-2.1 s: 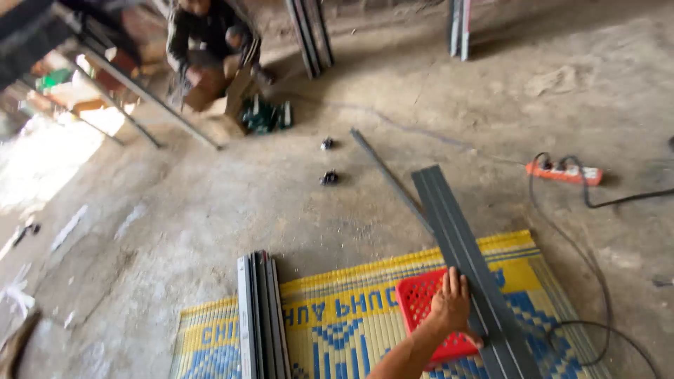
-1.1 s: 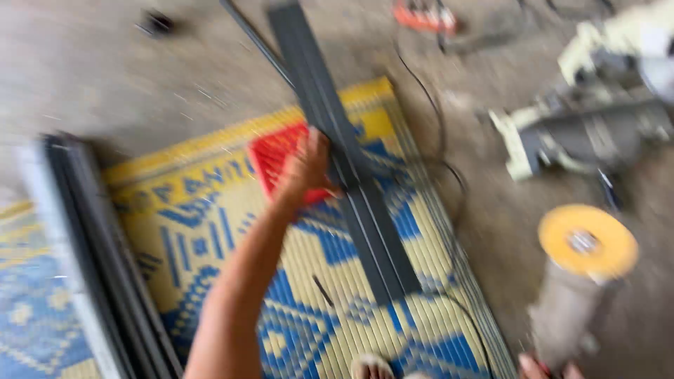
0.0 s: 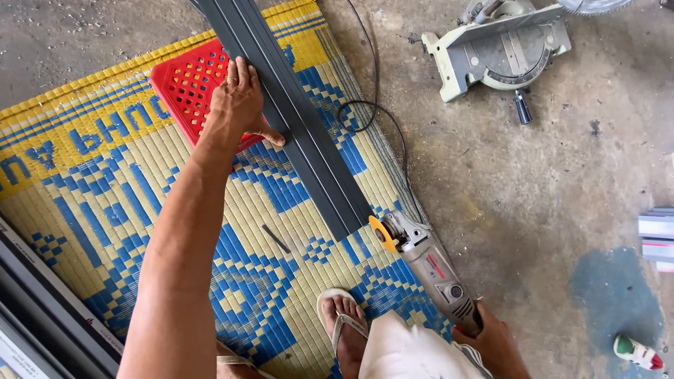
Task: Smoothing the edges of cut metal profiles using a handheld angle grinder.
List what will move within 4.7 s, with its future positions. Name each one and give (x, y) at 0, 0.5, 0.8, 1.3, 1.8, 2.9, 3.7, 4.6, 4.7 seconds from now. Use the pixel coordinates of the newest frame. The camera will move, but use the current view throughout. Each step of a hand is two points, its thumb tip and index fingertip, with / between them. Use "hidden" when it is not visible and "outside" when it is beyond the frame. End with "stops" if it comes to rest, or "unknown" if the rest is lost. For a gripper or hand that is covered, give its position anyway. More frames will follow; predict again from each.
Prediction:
angle grinder with yellow disc: (431, 268) (427, 270) (427, 268) (427, 267) (426, 263) (422, 257) (422, 257) (416, 250) (417, 248)
right hand: (449, 333)/(464, 308) (447, 330)/(461, 305) (446, 329)/(459, 305) (446, 327)/(459, 306) (447, 323)/(460, 299) (444, 318)/(454, 299) (446, 317)/(458, 299) (438, 309)/(451, 292) (438, 308)/(451, 293)

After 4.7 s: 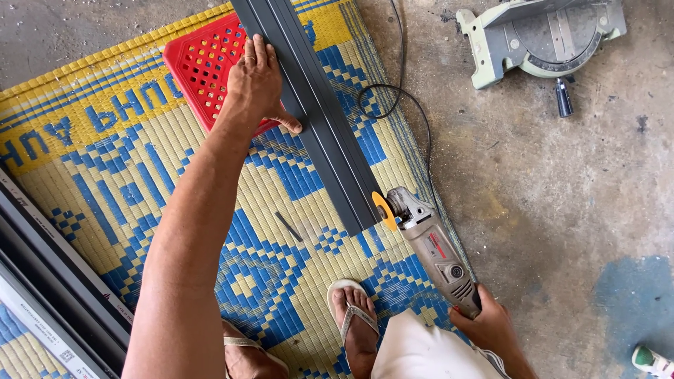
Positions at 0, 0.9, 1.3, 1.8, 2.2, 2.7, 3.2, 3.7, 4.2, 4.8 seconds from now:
angle grinder with yellow disc: (434, 245) (430, 238) (430, 241) (431, 243) (429, 242) (426, 235) (423, 229) (421, 225) (418, 219) (417, 216)
right hand: (452, 309)/(466, 294) (448, 303)/(459, 289) (450, 305)/(463, 290) (450, 307)/(463, 294) (449, 307)/(462, 294) (445, 299)/(457, 285) (440, 294)/(453, 280) (438, 289)/(453, 271) (435, 283)/(465, 258) (434, 280)/(452, 263)

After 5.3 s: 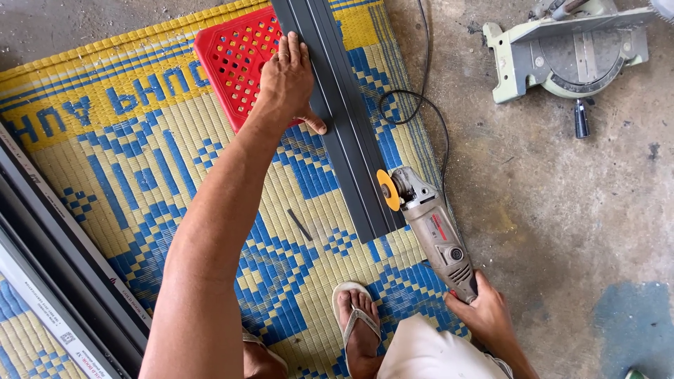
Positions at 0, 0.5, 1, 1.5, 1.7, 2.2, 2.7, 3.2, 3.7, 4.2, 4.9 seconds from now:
angle grinder with yellow disc: (433, 226) (433, 222) (430, 216) (427, 209) (425, 205) (425, 205) (424, 210) (423, 202) (420, 195) (418, 185) (416, 179)
right hand: (446, 292)/(468, 274) (446, 289)/(466, 271) (445, 282)/(462, 269) (439, 276)/(456, 265) (438, 274)/(454, 266) (437, 273)/(454, 263) (437, 276)/(454, 266) (433, 269)/(453, 258) (432, 264)/(450, 251) (429, 256)/(448, 244) (427, 249)/(442, 239)

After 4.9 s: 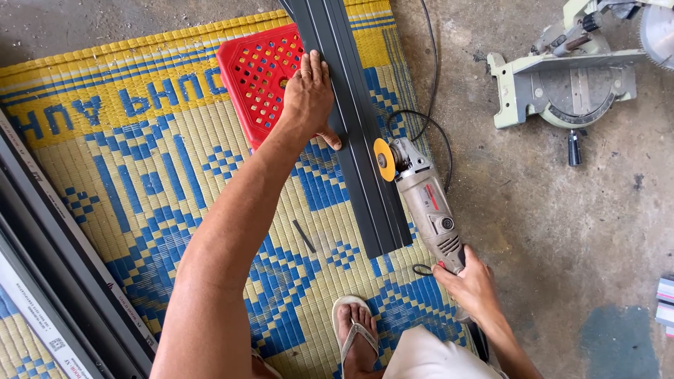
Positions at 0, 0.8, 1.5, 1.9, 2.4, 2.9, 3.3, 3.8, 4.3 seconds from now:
angle grinder with yellow disc: (425, 198) (423, 188) (421, 185) (420, 172) (419, 168) (418, 163) (415, 156) (413, 148) (412, 148)
right hand: (435, 267)/(449, 258) (432, 259)/(447, 250) (432, 255)/(446, 248) (432, 246)/(444, 239) (432, 242)/(442, 234) (430, 236)/(441, 228) (429, 230)/(443, 228) (426, 222)/(442, 219) (422, 221)/(444, 210)

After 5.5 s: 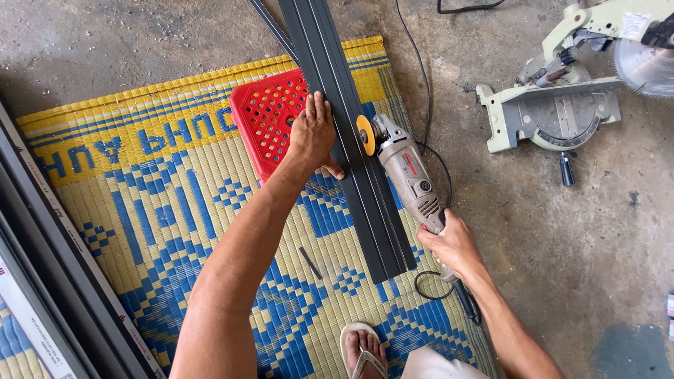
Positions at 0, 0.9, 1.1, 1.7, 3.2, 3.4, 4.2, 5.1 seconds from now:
angle grinder with yellow disc: (404, 164) (399, 148) (399, 146) (397, 141) (389, 118) (388, 115) (381, 103) (380, 96)
right hand: (418, 231)/(437, 223) (409, 216)/(426, 213) (408, 215)/(426, 214) (407, 209)/(426, 205) (398, 187)/(424, 176) (397, 183)/(422, 174) (397, 169)/(410, 169) (394, 162)/(410, 158)

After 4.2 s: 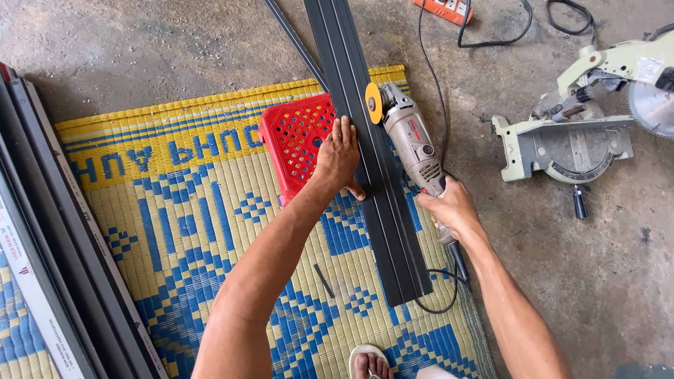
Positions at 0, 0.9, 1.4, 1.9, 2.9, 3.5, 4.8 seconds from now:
angle grinder with yellow disc: (409, 132) (407, 125) (404, 115) (403, 114) (398, 99) (395, 92) (391, 72)
right hand: (420, 196)/(433, 196) (418, 188)/(433, 185) (415, 180)/(427, 181) (412, 179)/(434, 170) (408, 163)/(421, 163) (403, 156)/(418, 159) (399, 133)/(418, 132)

